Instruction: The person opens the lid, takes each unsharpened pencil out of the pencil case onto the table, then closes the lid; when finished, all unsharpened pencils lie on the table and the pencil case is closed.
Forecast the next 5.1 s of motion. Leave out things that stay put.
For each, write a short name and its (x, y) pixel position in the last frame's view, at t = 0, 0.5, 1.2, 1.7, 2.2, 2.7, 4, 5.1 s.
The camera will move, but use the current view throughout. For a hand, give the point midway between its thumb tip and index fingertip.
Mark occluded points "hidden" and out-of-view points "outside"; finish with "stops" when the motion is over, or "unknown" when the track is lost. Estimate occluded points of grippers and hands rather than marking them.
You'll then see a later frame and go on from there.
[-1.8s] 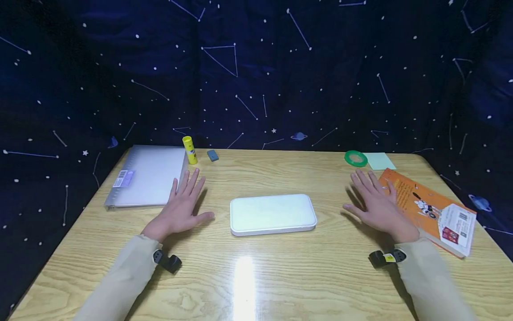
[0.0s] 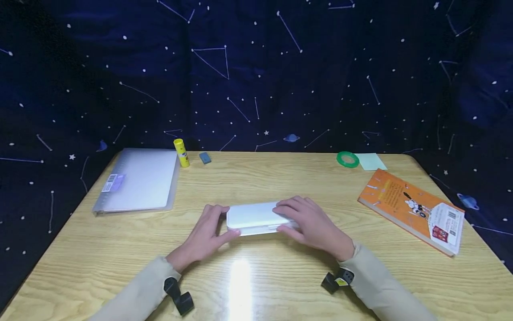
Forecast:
right hand: (280, 218) (280, 217) (279, 216) (279, 216) (281, 215) (284, 185) (280, 214) (298, 216)

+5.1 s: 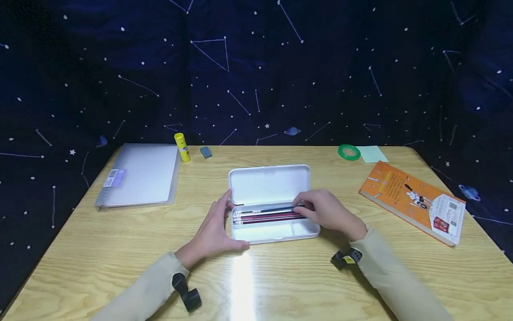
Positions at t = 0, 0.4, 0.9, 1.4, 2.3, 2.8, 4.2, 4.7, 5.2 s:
dark blue pencil: (277, 210) (334, 206) (349, 211) stops
dark blue pencil: (273, 213) (273, 213) (273, 213) (273, 213) (271, 211) (271, 210) (353, 217) stops
right hand: (300, 209) (344, 208) (358, 210) (318, 205) (277, 212) (281, 207) (358, 215) (350, 209) (302, 210)

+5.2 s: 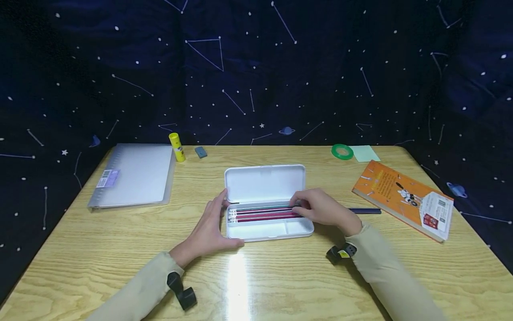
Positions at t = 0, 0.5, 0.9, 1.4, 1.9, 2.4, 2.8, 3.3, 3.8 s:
red pencil: (266, 213) (267, 213) (266, 212) (274, 211) (328, 209) (346, 216) stops
right hand: (297, 209) (277, 214) (276, 213) (287, 208) (340, 212) (355, 215) (352, 209) (325, 202) (289, 209)

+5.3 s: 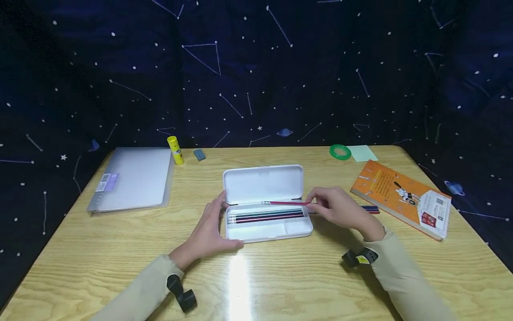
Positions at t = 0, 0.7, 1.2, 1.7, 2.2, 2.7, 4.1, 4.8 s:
red pencil: (298, 203) (347, 216) (346, 217) (344, 213) stops
green pencil: (265, 213) (265, 213) (265, 213) (265, 213) (265, 213) (265, 213) (314, 209) (347, 220)
right hand: (312, 206) (357, 218) (355, 217) (347, 206) (299, 204) (279, 213) (332, 212) (360, 220)

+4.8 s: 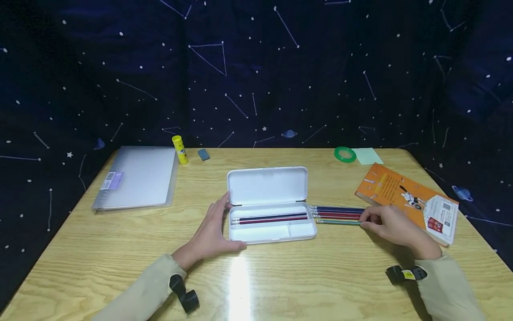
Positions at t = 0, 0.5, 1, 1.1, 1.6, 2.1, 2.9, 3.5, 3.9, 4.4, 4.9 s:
dark blue pencil: (269, 217) (269, 217) (269, 217) (269, 217) (269, 217) (270, 215) (310, 210) (356, 221) (351, 220) stops
right hand: (365, 224) (361, 215) (350, 210) (343, 209) (303, 210) (285, 214) (327, 213) (373, 223) (368, 220) (345, 210) (301, 214)

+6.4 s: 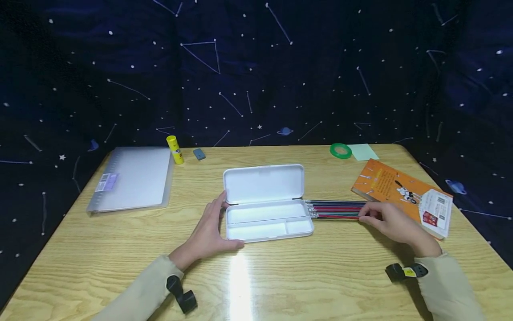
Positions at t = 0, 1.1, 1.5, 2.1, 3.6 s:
dark blue pencil: (266, 221) (266, 221) (266, 221) (267, 220) (349, 222)
right hand: (363, 219) (329, 205) (294, 211) (285, 221) (367, 223)

